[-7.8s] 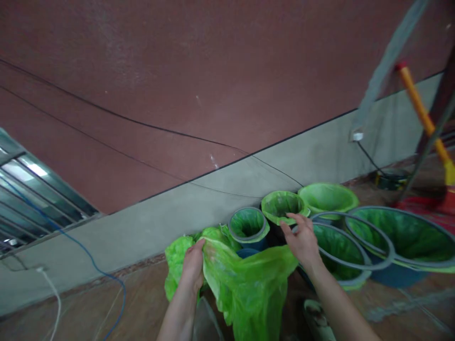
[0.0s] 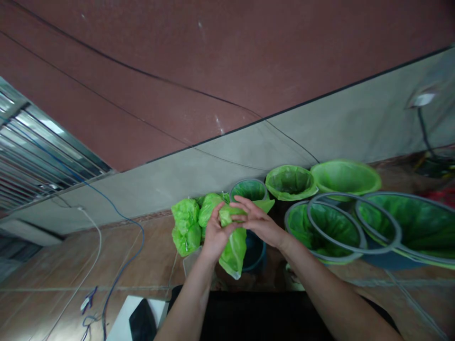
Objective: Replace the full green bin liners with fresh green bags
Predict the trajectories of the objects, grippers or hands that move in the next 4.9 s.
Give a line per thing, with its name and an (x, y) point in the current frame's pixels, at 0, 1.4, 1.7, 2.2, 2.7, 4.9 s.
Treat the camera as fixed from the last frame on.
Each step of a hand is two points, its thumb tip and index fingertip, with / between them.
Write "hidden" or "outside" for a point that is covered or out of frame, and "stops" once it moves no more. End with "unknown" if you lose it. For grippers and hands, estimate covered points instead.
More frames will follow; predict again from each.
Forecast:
green bin liner: (235, 237) (218, 253) (195, 251) (216, 244) (228, 245) (241, 240)
left hand: (236, 221)/(226, 204) (184, 282)/(218, 287) (150, 233)/(159, 217) (191, 228)/(195, 229) (222, 230)/(223, 233) (216, 244)/(215, 242)
right hand: (242, 225)/(235, 198) (241, 246)/(229, 239) (248, 229)/(245, 230) (248, 230)/(248, 229) (235, 233)/(237, 233) unknown

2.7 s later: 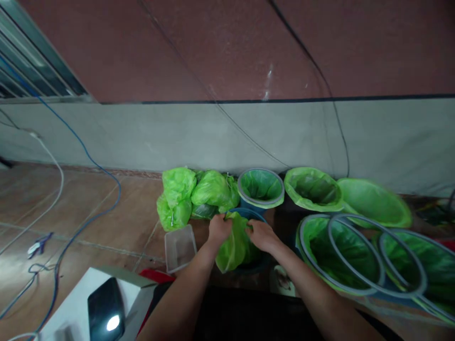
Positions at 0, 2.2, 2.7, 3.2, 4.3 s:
green bin liner: (235, 242) (246, 238) (247, 252) stops
left hand: (230, 222)/(231, 226) (215, 233)/(215, 231) (217, 237)/(214, 235) (208, 233)/(210, 231) (226, 212)/(228, 213)

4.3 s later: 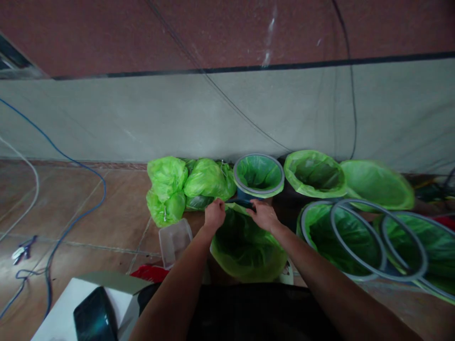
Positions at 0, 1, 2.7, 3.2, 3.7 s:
green bin liner: (247, 246) (247, 239) (243, 225) stops
left hand: (222, 205)/(224, 206) (218, 210)/(218, 217) (214, 232)/(212, 229) (212, 232)/(211, 227) (219, 242)/(217, 238)
right hand: (248, 210)/(250, 204) (261, 208)/(259, 214) (276, 242)/(273, 243) unknown

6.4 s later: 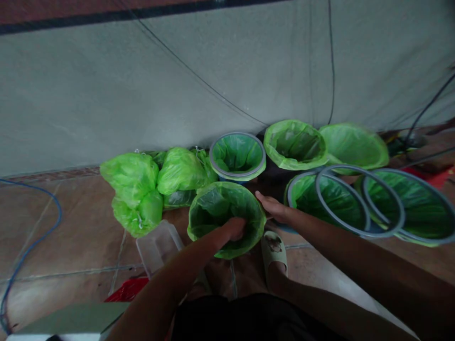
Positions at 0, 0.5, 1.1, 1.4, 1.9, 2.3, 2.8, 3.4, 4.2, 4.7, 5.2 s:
green bin liner: (226, 218) (225, 222) (226, 221) (229, 219) (232, 223) (235, 225) (238, 224) (234, 227) (234, 223) (229, 225) (229, 228)
blue plastic bin: (226, 222) (225, 224) (226, 224) (229, 222) (232, 226) (236, 228) (239, 227) (235, 230) (235, 226) (230, 227) (230, 230)
left hand: (245, 232)/(246, 230) (244, 235)/(243, 237) (248, 249)/(249, 243) (247, 262)/(247, 236) (218, 188)/(218, 185) (221, 197)/(220, 182) (206, 187)/(212, 194) (212, 199)/(218, 199) (216, 191)/(210, 177) (221, 183)/(221, 188) (217, 195)/(217, 189)
right hand: (255, 192)/(254, 204) (257, 193)/(249, 201) (246, 200)/(242, 188) (251, 201)/(255, 187) (246, 193)/(242, 188) (261, 207)/(262, 200) (248, 186)/(246, 187) (257, 201)/(257, 200) (251, 198)/(251, 198) (240, 183)/(238, 185) (242, 196)/(240, 193)

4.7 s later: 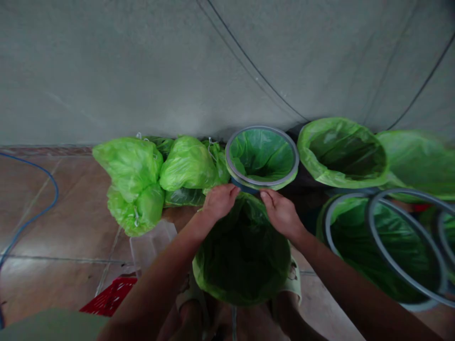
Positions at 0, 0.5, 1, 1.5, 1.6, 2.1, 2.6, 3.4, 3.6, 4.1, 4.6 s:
green bin liner: (242, 248) (240, 250) (246, 249) (249, 251) (248, 251) (245, 235) (249, 244) (249, 244) (245, 246) (240, 243) (240, 243)
blue plastic bin: (242, 250) (241, 252) (246, 251) (249, 253) (248, 253) (245, 238) (249, 246) (249, 246) (245, 248) (237, 246) (237, 246)
gray bin rim ring: (419, 246) (419, 246) (419, 246) (419, 246) (419, 246) (419, 246) (419, 246) (419, 246) (419, 246) (415, 241) (328, 206)
left hand: (238, 190)/(236, 195) (230, 204)/(231, 196) (222, 189)/(223, 185) (238, 203)/(237, 200) (236, 203)/(237, 198) (216, 187)/(212, 179) (223, 201)/(223, 196) (230, 198)/(230, 196) (231, 199)/(232, 189) (204, 221)/(201, 207) (325, 232)/(281, 189)
right hand: (264, 195)/(259, 195) (261, 209)/(258, 205) (285, 222)/(289, 209) (260, 207)/(259, 203) (263, 208)/(262, 204) (284, 218)/(291, 208) (274, 208)/(272, 204) (267, 203)/(269, 203) (267, 207)/(269, 206) (383, 256)/(382, 249) outside

